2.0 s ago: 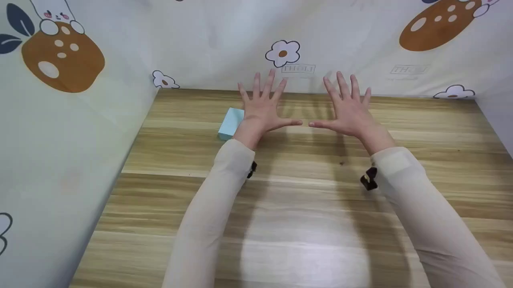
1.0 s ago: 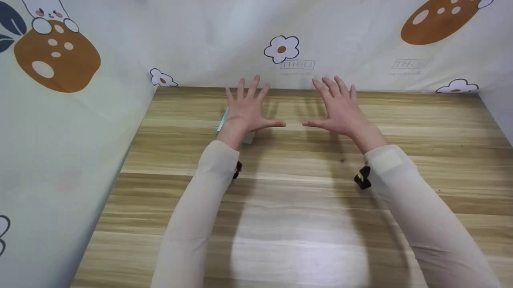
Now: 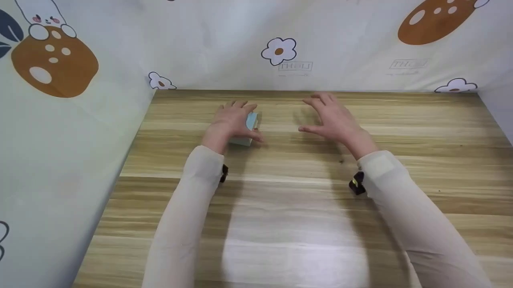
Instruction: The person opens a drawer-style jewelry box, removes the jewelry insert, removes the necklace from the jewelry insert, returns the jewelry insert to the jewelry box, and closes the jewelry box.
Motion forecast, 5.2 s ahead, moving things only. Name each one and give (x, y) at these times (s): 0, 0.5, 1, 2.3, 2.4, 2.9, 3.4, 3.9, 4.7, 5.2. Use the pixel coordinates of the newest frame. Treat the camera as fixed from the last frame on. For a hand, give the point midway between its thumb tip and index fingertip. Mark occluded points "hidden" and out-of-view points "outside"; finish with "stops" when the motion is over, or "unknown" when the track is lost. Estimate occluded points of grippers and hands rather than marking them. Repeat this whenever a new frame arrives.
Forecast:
light blue jewelry box sleeve: (246, 128) (246, 128) (246, 127) (257, 126) stops
tan jewelry box drawer: (256, 130) (256, 130) (255, 130) (266, 129) stops
right hand: (298, 116) (298, 119) (299, 121) (294, 124) (292, 124) (281, 127) (271, 131) (267, 133) stops

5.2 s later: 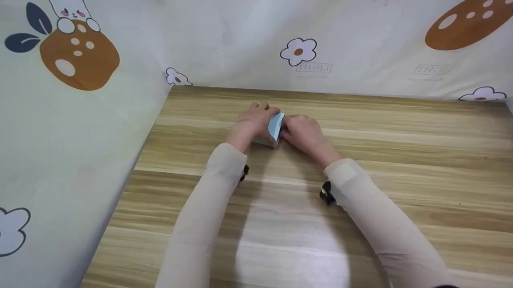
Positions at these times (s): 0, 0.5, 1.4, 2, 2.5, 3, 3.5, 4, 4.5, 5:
right hand: (279, 132) (280, 130) (280, 130) (282, 131) (281, 131) (283, 131) (285, 132) (285, 131) (287, 132) (291, 134)

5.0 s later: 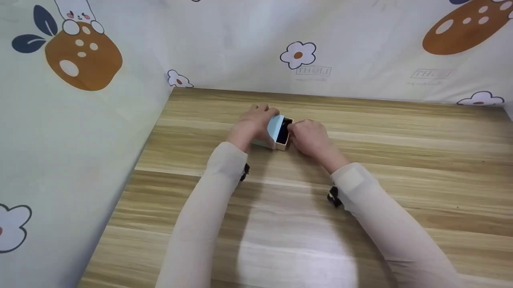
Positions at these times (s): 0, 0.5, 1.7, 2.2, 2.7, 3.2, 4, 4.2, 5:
tan jewelry box drawer: (284, 134) (285, 134) (287, 135) (289, 135) stops
black foam jewelry insert: (284, 132) (285, 132) (287, 133) (288, 134) (290, 133) stops
right hand: (290, 136) (292, 137) (297, 140) (301, 141) (305, 141) (308, 142) (311, 142) (314, 142) (312, 130)

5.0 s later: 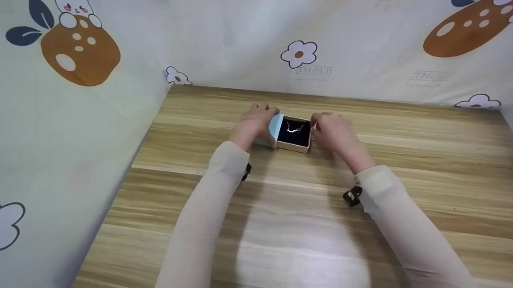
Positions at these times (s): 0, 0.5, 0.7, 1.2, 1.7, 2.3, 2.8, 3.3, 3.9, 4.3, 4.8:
black foam jewelry insert: (294, 133) (294, 133) (294, 133) (294, 133) (289, 131) (289, 131) (291, 131) (291, 131) (294, 131) (296, 129) (300, 122)
silver necklace: (294, 130) (294, 130) (294, 130) (294, 130) (294, 130) (292, 132) (292, 132) (292, 133) (291, 132) (293, 127) (297, 120)
right hand: (312, 130) (302, 127) (300, 128) (292, 134) (290, 133) (289, 131) (288, 131) (290, 131) (294, 130) (295, 127) (300, 122)

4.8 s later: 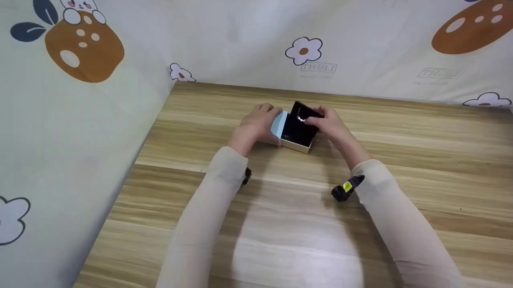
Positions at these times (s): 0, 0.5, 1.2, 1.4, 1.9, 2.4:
black foam jewelry insert: (304, 120) (309, 114) (311, 110) (312, 108) (307, 104) (302, 95)
silver necklace: (301, 118) (307, 112) (309, 106) (309, 104) (305, 100) (302, 95)
left hand: (279, 129) (281, 115) (292, 108) (293, 109) (299, 107) (294, 100)
right hand: (304, 119) (310, 114) (312, 106) (313, 104) (311, 95) (323, 89)

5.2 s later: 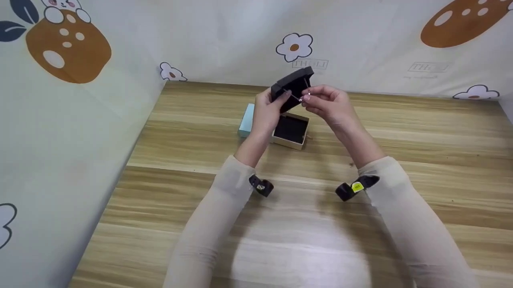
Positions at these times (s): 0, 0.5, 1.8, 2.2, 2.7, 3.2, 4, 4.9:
black foam jewelry insert: (292, 89) (289, 90) (287, 93) (286, 93) (283, 94) (278, 93) (280, 92) (277, 97)
silver necklace: (302, 98) (303, 98) (308, 99) (310, 100) (310, 99) (314, 97) (318, 96) (323, 92)
left hand: (288, 93) (284, 93) (281, 89) (280, 88) (277, 89) (272, 90) (274, 97) (274, 98)
right hand: (301, 98) (303, 100) (308, 101) (309, 101) (310, 100) (314, 100) (318, 97) (325, 89)

